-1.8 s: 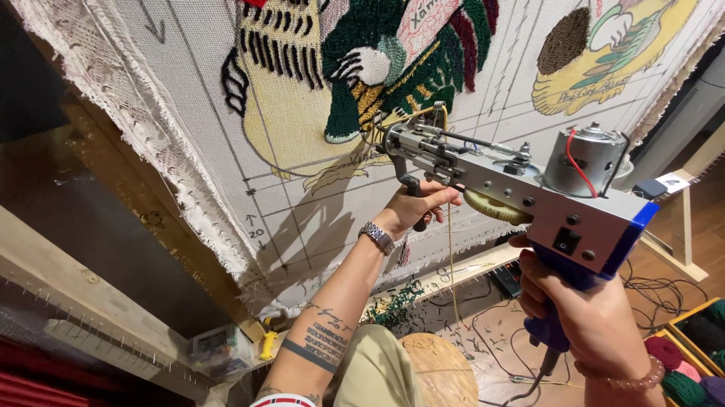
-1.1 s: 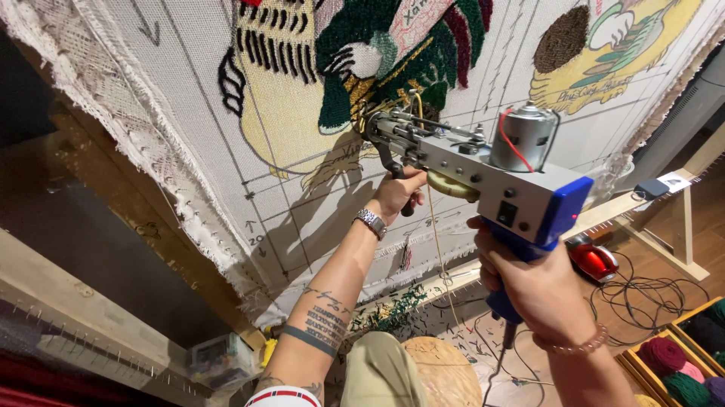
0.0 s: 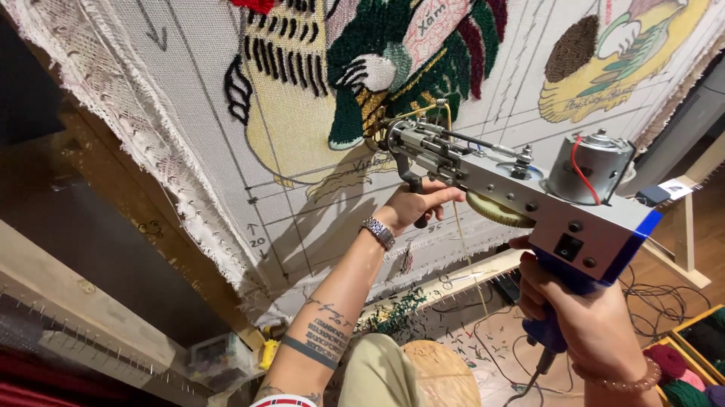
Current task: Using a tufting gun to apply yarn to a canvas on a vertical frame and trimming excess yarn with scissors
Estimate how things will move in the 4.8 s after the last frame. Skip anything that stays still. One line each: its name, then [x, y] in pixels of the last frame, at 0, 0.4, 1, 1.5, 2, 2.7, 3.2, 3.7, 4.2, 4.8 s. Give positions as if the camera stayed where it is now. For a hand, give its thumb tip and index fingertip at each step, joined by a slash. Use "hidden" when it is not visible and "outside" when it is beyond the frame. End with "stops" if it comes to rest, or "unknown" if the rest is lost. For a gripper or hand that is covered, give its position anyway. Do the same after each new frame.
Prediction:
silver and blue tufting gun: [526, 197] [564, 213] [580, 233] [580, 251] [581, 253] [511, 283] [471, 333] [501, 365] [508, 404] outside
yellow yarn strand: [466, 249] [482, 261] [502, 272] stops
left hand: [459, 192]/[463, 200] [477, 203]/[479, 201] [375, 134]/[370, 123] [378, 137]/[366, 119] [395, 164]/[376, 160] [427, 266]/[424, 279] [404, 317]/[399, 314] [439, 353]/[419, 351] [455, 399]/[428, 377] [423, 398]/[422, 393]
right hand: [525, 264]/[513, 245] [563, 288]/[542, 263] [580, 309]/[558, 283] [583, 324]/[558, 300] [586, 329]/[560, 304] [548, 337]/[530, 343] [521, 379]/[513, 333] outside/[539, 375] outside outside

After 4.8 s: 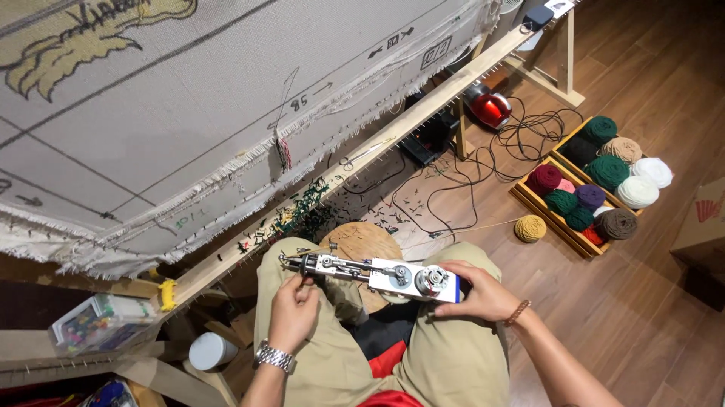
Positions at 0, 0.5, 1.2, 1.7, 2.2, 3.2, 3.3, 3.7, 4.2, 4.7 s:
silver and blue tufting gun: [387, 277] [320, 251] stops
gold tweezers: hidden hidden [373, 132] [299, 102] outside outside outside outside outside outside
left hand: [316, 287]/[317, 282] [280, 211]/[281, 201] [248, 182]/[250, 181] [234, 112]/[234, 111] outside outside outside outside outside outside
right hand: [437, 316]/[434, 268] [402, 156]/[403, 161] [376, 136]/[380, 137] [294, 103]/[288, 94] outside outside outside outside outside outside

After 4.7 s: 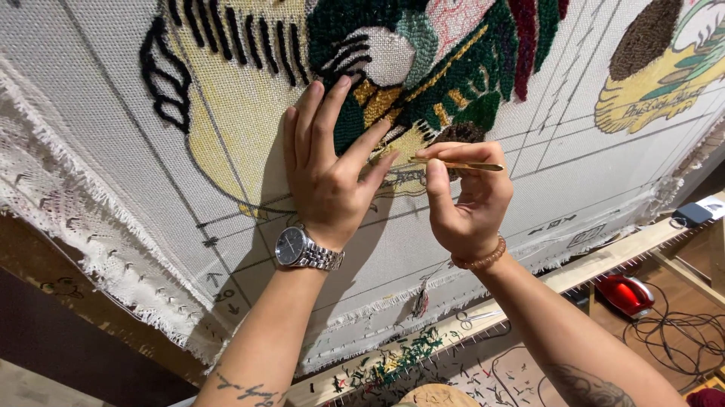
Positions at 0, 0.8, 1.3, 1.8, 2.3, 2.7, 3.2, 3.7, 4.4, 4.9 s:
gold tweezers: [462, 165] [423, 157] [439, 153] [425, 157] [475, 177] [492, 182] [502, 203] [488, 312] hidden hidden
left hand: [399, 144]/[389, 119] [396, 144]/[380, 121] [396, 143]/[379, 116] [393, 141]/[378, 113] [395, 136]/[383, 124] [391, 135]/[380, 123] [405, 189]/[389, 185] [463, 316]/[444, 317] [448, 334]/[436, 341] [433, 337]/[422, 346]
right hand: [438, 162]/[445, 159] [400, 157]/[407, 148] [420, 152]/[426, 146] [403, 152]/[409, 151] [452, 179]/[456, 173] [469, 183]/[475, 181] [483, 206]/[486, 202] [495, 321]/[492, 317] [450, 329]/[450, 335] [477, 324]/[475, 321]

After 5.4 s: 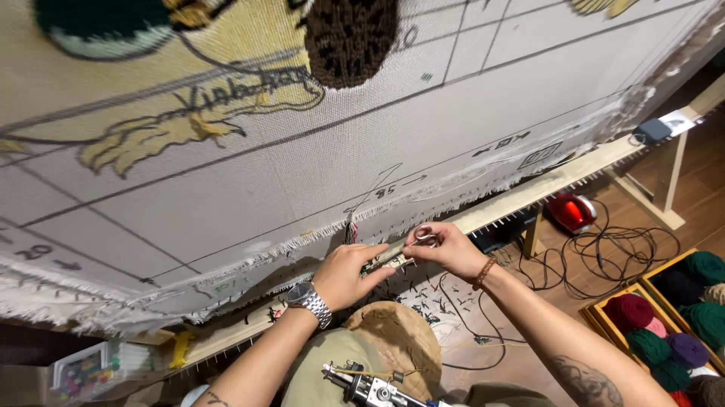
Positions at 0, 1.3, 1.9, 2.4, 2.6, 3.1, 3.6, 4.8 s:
silver scissors: [404, 248] [251, 48] [249, 42] [262, 76] [247, 41] [238, 26] [225, 18] [452, 254]
left hand: [390, 269]/[390, 250] outside outside [98, 36]/[82, 77] outside outside outside [342, 290]/[331, 306]
right hand: [404, 252]/[403, 241] [351, 94]/[345, 70] [351, 83]/[338, 65] [346, 125]/[354, 90] [336, 101]/[339, 63] [332, 77]/[325, 50] [326, 62]/[311, 44] [462, 265]/[467, 251]

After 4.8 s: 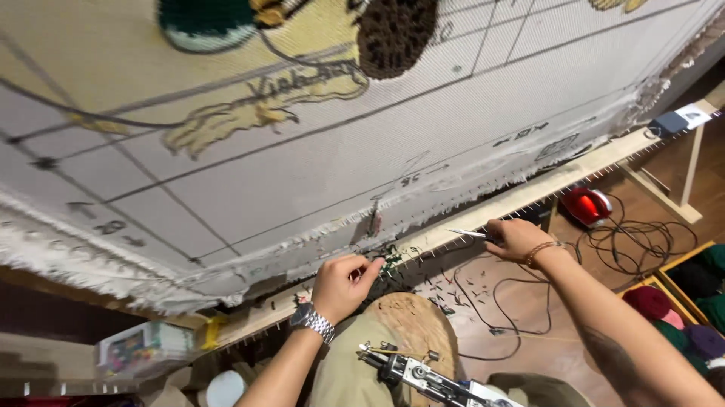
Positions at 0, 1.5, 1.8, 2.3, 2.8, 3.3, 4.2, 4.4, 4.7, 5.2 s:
silver and blue tufting gun: [447, 387] outside outside outside outside [646, 373] [547, 314] [519, 295] [455, 297] [479, 302]
silver scissors: [478, 235] [453, 236] stops
yellow yarn strand: hidden hidden [617, 394] [617, 394] [617, 394] [555, 369] [455, 328] [605, 376] [623, 387] outside
left hand: [382, 262]/[371, 278] [385, 390]/[394, 364] outside/[414, 359] outside/[422, 351] outside/[442, 358] [467, 311]/[467, 293] [476, 284]/[481, 281] [461, 247]/[467, 242] [399, 242]/[416, 226] [425, 283]/[430, 280]
right hand: [487, 246]/[490, 234] outside outside outside outside outside [464, 350]/[467, 344] [568, 376]/[572, 367] outside outside

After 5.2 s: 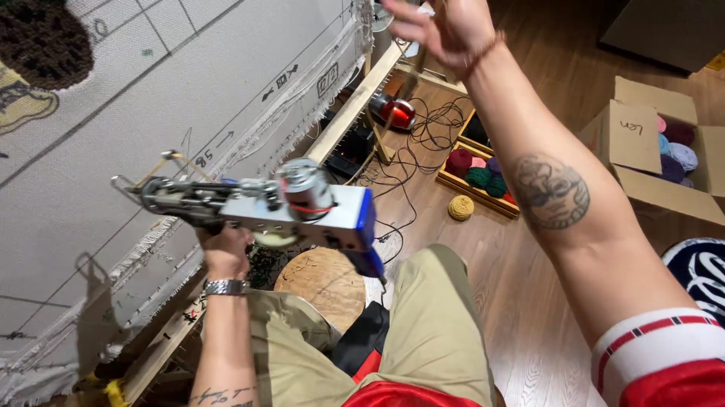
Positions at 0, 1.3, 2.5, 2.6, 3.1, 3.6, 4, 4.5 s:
silver and blue tufting gun: [266, 208] [284, 179] [283, 148] [287, 141] [305, 129] [321, 146] [328, 161] [317, 161]
yellow yarn strand: [413, 79] [195, 294] [195, 294] [195, 294] [195, 294] [195, 294] [195, 294] [198, 302]
left hand: [237, 220]/[239, 216] [239, 202]/[242, 206] [220, 192]/[198, 179] [217, 186]/[195, 172] [208, 200]/[179, 169] [226, 196]/[212, 177] [230, 204]/[240, 205] [248, 198]/[238, 192]
right hand: outside [345, 198]/[351, 211] [314, 202]/[331, 212] [317, 199]/[334, 208] [367, 149]/[362, 179] [379, 189]/[368, 171] [349, 59]/outside [121, 203]/[131, 190]

